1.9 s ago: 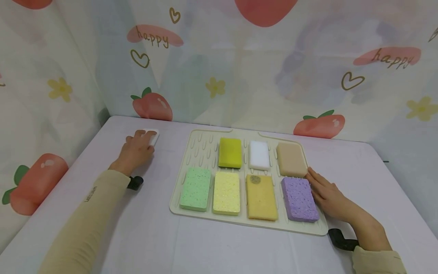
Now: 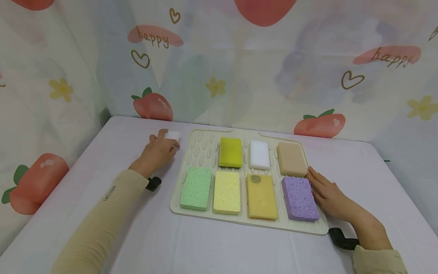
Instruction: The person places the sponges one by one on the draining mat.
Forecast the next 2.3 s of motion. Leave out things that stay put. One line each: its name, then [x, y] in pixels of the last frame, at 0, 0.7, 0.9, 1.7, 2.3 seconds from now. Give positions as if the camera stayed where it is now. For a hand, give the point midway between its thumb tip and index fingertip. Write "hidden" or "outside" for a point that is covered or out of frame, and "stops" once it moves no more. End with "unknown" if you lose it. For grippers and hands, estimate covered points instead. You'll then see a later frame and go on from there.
white sponge: [172, 139] [181, 138] [182, 136] [197, 139] [205, 144]
left hand: [184, 148] [193, 149] [194, 148] [210, 148] [217, 151]

